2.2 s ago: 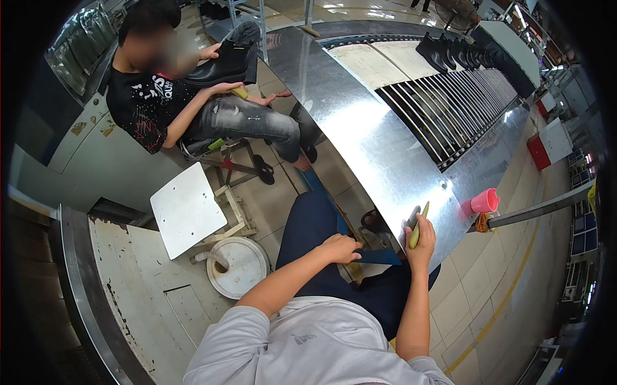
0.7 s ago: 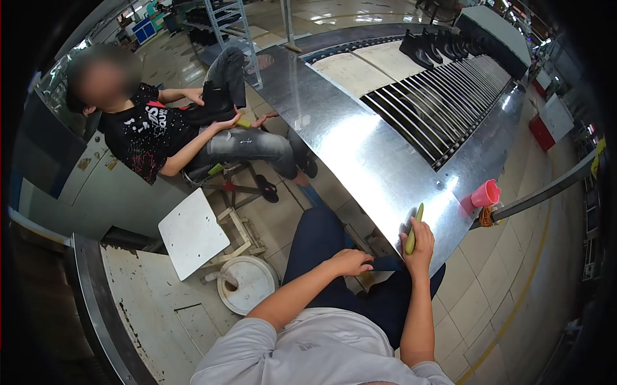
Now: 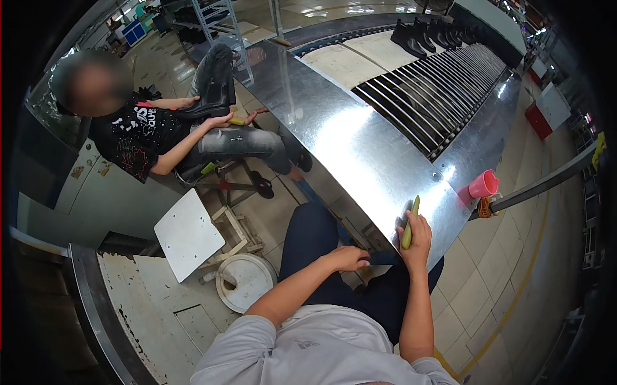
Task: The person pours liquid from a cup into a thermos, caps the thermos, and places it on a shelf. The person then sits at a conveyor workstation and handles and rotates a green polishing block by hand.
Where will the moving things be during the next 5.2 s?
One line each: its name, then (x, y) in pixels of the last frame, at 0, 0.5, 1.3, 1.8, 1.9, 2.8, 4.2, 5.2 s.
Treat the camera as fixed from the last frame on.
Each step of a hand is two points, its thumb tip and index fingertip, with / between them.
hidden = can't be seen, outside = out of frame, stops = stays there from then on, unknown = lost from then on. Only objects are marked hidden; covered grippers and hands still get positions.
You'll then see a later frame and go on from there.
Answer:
green polishing block: (411, 223) (411, 223) (412, 224) (412, 223) (411, 223) (412, 223) (416, 212) (403, 209)
left hand: (365, 264)/(364, 257) (361, 263)/(359, 255) (360, 262)/(357, 255) (359, 260)/(356, 252) (359, 260)/(356, 253) (466, 353)/(469, 351) (410, 254)/(425, 241) (404, 216)/(405, 204)
right hand: (400, 230)/(409, 213) (400, 230)/(410, 213) (401, 230)/(410, 213) (401, 230)/(410, 213) (401, 230)/(411, 213) (400, 230)/(410, 213) (403, 227)/(412, 208) (402, 217)/(416, 199)

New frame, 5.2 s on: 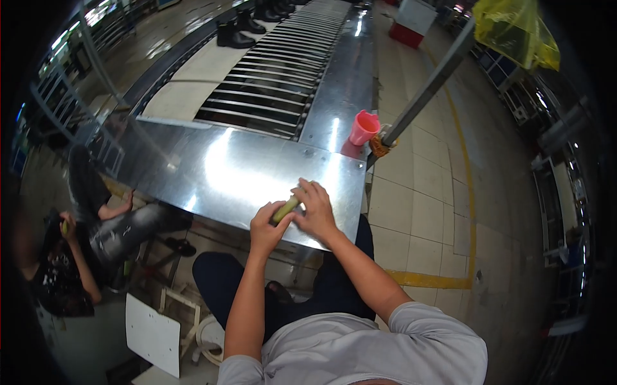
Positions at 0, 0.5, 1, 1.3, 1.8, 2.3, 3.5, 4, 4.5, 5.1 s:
green polishing block: (286, 208) (292, 213) (314, 203) (308, 207) (295, 213) (293, 215) (311, 206) (299, 175) (281, 134) (275, 133)
left hand: (290, 215)/(284, 203) (280, 214)/(285, 207) (286, 217)/(287, 211) (291, 208)/(286, 190) (284, 202)/(284, 184) (283, 201)/(288, 185) (283, 181)/(270, 166) (278, 164)/(263, 150) (254, 147)/(248, 142) (263, 97)/(268, 100)
right hand: (292, 214)/(294, 190) (299, 210)/(297, 191) (299, 198)/(308, 183) (293, 206)/(299, 191) (282, 214)/(286, 191) (279, 213)/(290, 194) (296, 204)/(302, 193) (298, 146)/(297, 147) (272, 127)/(270, 133) (269, 134)/(273, 129)

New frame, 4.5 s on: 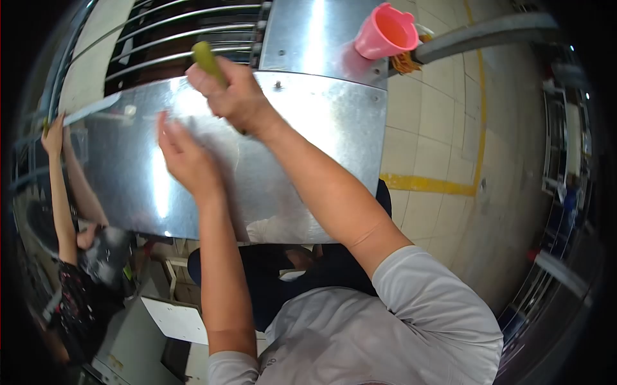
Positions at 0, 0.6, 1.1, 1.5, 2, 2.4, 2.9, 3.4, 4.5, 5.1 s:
green polishing block: (216, 79) (204, 81) (223, 71) (236, 70) (232, 45) (241, 63) (240, 52) (232, 48) (225, 28) (232, 32)
left hand: (178, 118)/(169, 106) (166, 20)/(182, 18) (165, 23)/(188, 18) (205, 23)/(244, 23) (209, 21)/(245, 23) (200, 15)/(248, 8) (236, 19)/(267, 22) (224, 12)/outside (228, 14)/(245, 20) (226, 12)/(251, 16)
right hand: (190, 79)/(197, 82) (190, 92)/(199, 74) (202, 82)/(210, 59) (246, 34)/(216, 51) (221, 50)/(220, 50) (226, 44)/(220, 67) (257, 22)/(225, 54) (221, 45)/(226, 30) (223, 44)/(223, 35) (231, 37)/(233, 22)

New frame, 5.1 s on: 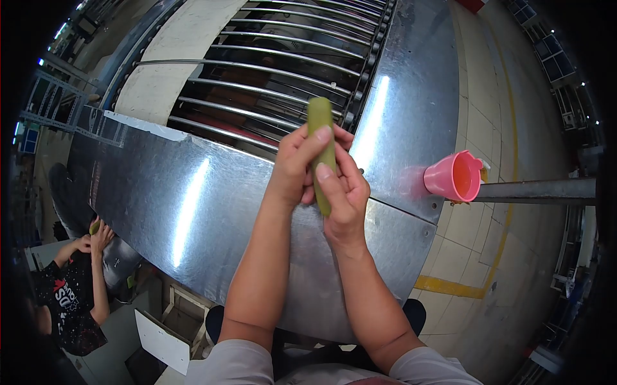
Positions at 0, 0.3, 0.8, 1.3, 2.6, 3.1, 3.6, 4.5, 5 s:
green polishing block: (322, 154) (321, 147) (298, 143) (302, 147) (321, 147) (308, 155) (321, 150) (335, 136) (367, 174)
left hand: (324, 132)/(342, 137) (330, 138)/(347, 135) (316, 136)/(334, 130) (326, 143)/(347, 133) (327, 150)/(347, 134) (299, 126)/(288, 92) (312, 130)/(293, 90) (301, 119)/(303, 108) (353, 142)/(352, 145)
right hand: (323, 166)/(323, 138) (340, 166)/(322, 135) (345, 158)/(315, 142) (345, 159)/(333, 153) (363, 160)/(329, 144) (375, 156)/(316, 134) (396, 160)/(346, 128) (411, 164)/(369, 131) (368, 161)/(348, 131)

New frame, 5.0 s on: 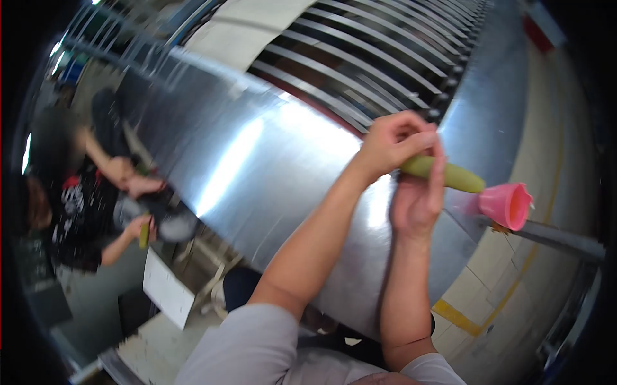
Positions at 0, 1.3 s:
green polishing block: (439, 172) (402, 197)
left hand: (434, 138)/(431, 141) (395, 103)/(413, 109)
right hand: (445, 160)/(430, 127) (372, 169)/(383, 138)

